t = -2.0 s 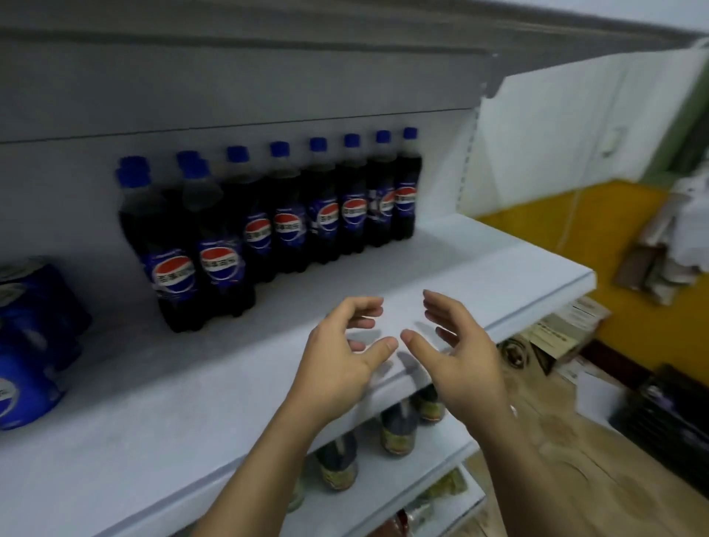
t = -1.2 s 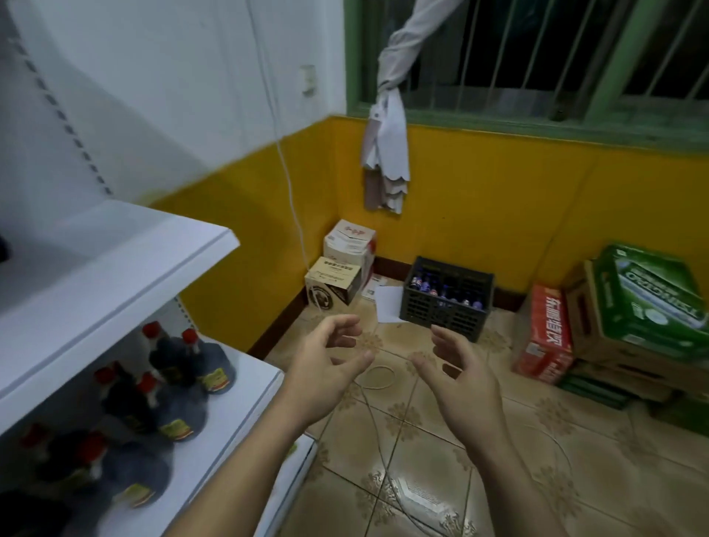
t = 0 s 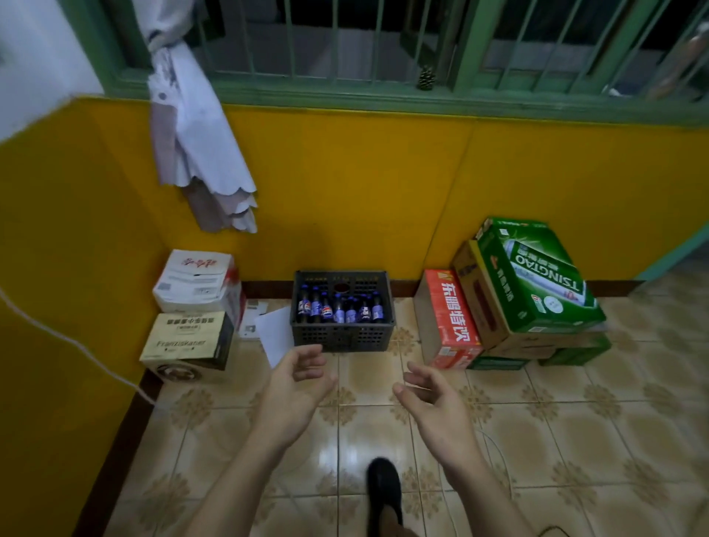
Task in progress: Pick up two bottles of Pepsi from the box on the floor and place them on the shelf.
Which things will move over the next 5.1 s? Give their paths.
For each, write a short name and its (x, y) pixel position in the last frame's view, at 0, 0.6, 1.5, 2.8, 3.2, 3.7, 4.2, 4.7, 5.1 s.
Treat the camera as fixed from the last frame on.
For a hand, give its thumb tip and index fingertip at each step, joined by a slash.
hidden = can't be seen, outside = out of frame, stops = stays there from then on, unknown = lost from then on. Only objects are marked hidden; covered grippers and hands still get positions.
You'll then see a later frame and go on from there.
Pepsi bottle with blue cap: (304, 304) (304, 304) (304, 304) (306, 305) (306, 306) (307, 304) (309, 308) (307, 304) (310, 289)
left hand: (335, 376)/(323, 349) (356, 262)/(345, 251) (296, 234)/(293, 234) (317, 311)/(296, 306) (319, 308)/(299, 308) (321, 309)/(302, 305) (321, 311)/(304, 312) (315, 304)/(307, 305) (312, 283)/(313, 289)
right hand: (395, 386)/(404, 364) (411, 252)/(413, 245) (330, 243)/(335, 244) (315, 306)/(319, 310) (324, 298)/(326, 304) (321, 300)/(323, 304) (319, 310)/(321, 312) (319, 315)/(326, 313) (319, 299)/(319, 306)

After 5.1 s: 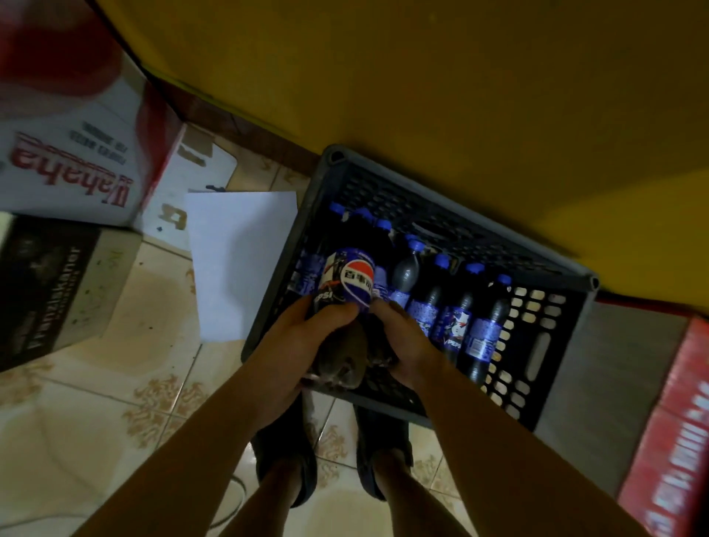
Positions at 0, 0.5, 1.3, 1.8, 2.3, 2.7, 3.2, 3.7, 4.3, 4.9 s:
Pepsi bottle with blue cap: (346, 295) (497, 444) hidden hidden hidden hidden hidden hidden hidden hidden
Pepsi bottle with blue cap: (373, 301) (603, 404) hidden hidden hidden hidden hidden hidden hidden hidden
left hand: (361, 305)/(358, 291) outside/(457, 392) unknown
right hand: (361, 301)/(353, 303) (566, 486)/(480, 389) unknown

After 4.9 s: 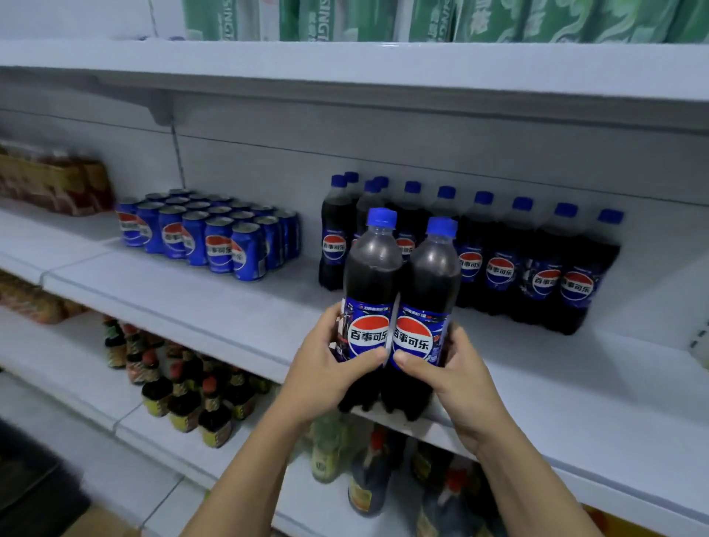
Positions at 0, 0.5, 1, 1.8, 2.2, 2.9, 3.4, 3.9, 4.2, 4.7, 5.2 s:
Pepsi bottle with blue cap: (368, 311) (381, 269) (390, 261) (401, 247) (401, 244) (397, 244) (397, 244) hidden hidden hidden hidden
Pepsi bottle with blue cap: (422, 320) (417, 277) (422, 265) (433, 253) (433, 251) (429, 251) (429, 251) hidden hidden hidden hidden
left hand: (384, 353)/(367, 309) (383, 304)/(377, 268) (390, 297)/(377, 268) (403, 281)/(379, 266) (405, 283)/(380, 286) (434, 331)/(434, 318) (588, 453)/(592, 428) outside unknown
right hand: (396, 362)/(416, 321) (391, 307)/(420, 278) (402, 297)/(429, 263) (411, 290)/(435, 257) (405, 282)/(439, 260) (445, 339)/(466, 319) (612, 473)/(651, 452) unknown

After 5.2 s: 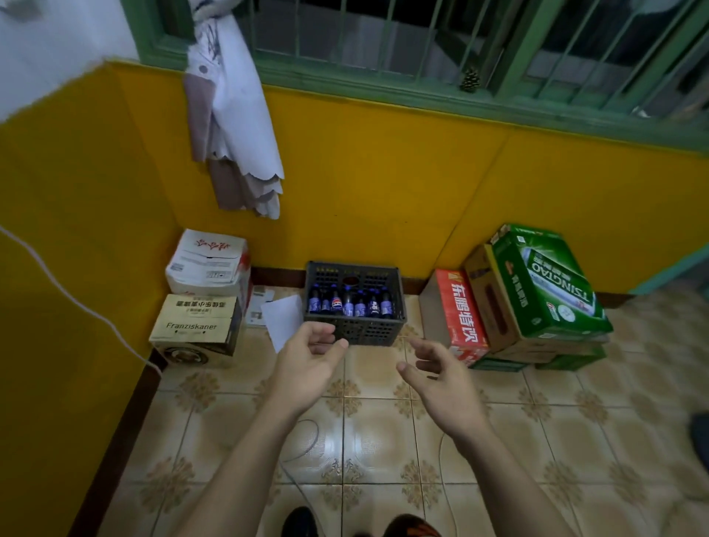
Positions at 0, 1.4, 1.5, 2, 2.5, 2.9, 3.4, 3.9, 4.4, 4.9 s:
left hand: (342, 338)/(334, 328) (361, 225)/(355, 226) (356, 225)/(351, 227) (336, 241)/(334, 240) (345, 280)/(341, 278) (344, 303)/(338, 302) (351, 304)/(331, 310) (347, 312)/(329, 308) (345, 300)/(342, 302) (341, 299)/(339, 300)
right hand: (400, 360)/(408, 338) (399, 232)/(404, 234) (393, 232)/(398, 235) (359, 251)/(364, 256) (360, 290)/(363, 296) (364, 306)/(370, 308) (363, 312)/(380, 310) (366, 313)/(381, 312) (350, 318)/(368, 314) (352, 320)/(365, 315)

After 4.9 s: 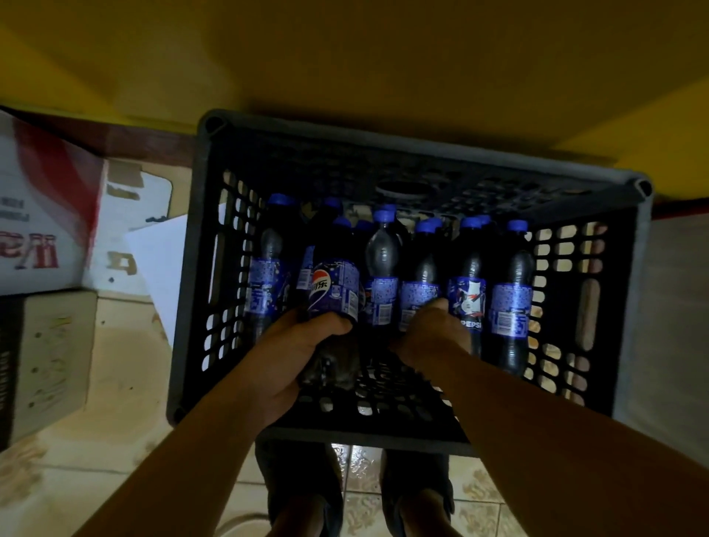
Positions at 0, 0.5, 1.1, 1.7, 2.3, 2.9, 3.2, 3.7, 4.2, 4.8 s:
Pepsi bottle with blue cap: (420, 296) (431, 315) hidden hidden hidden hidden hidden hidden hidden hidden
left hand: (349, 328)/(347, 307) (354, 347)/(354, 319) unknown
right hand: (388, 340)/(434, 319) (415, 339)/(411, 343) unknown

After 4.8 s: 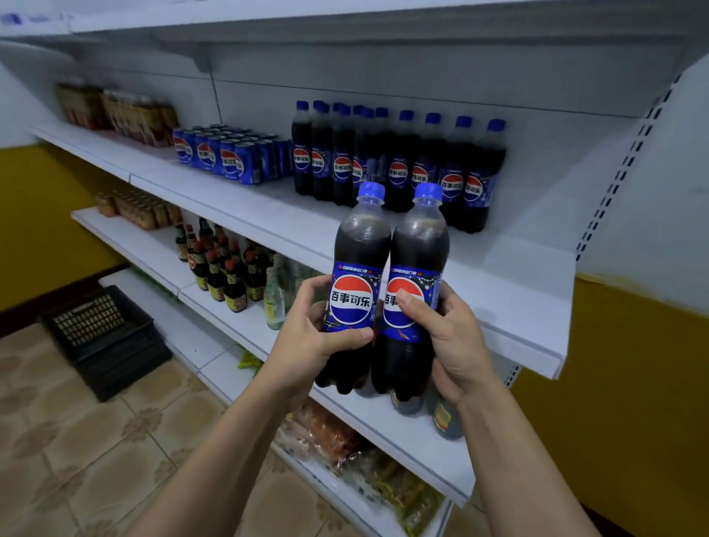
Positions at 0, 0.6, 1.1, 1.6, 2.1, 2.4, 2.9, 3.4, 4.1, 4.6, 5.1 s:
Pepsi bottle with blue cap: (354, 290) (362, 195) (380, 174) (382, 169) (386, 166) (387, 164) (376, 156) (376, 156) hidden hidden hidden
Pepsi bottle with blue cap: (412, 293) (399, 194) (401, 169) (399, 167) (412, 172) (413, 172) (397, 159) (397, 159) hidden hidden hidden
left hand: (373, 334)/(345, 281) (375, 227)/(358, 195) (383, 205)/(376, 177) (384, 202)/(377, 180) (390, 197)/(374, 189) (391, 196)/(373, 193) (366, 204)/(365, 190) (384, 224)/(392, 207) (544, 419)/(572, 386) outside outside
right hand: (399, 294)/(401, 272) (386, 201)/(398, 183) (387, 176)/(411, 167) (384, 189)/(407, 169) (397, 205)/(421, 192) (399, 204)/(423, 193) (382, 199)/(405, 184) (398, 225)/(422, 210) (572, 443)/(652, 458) unknown

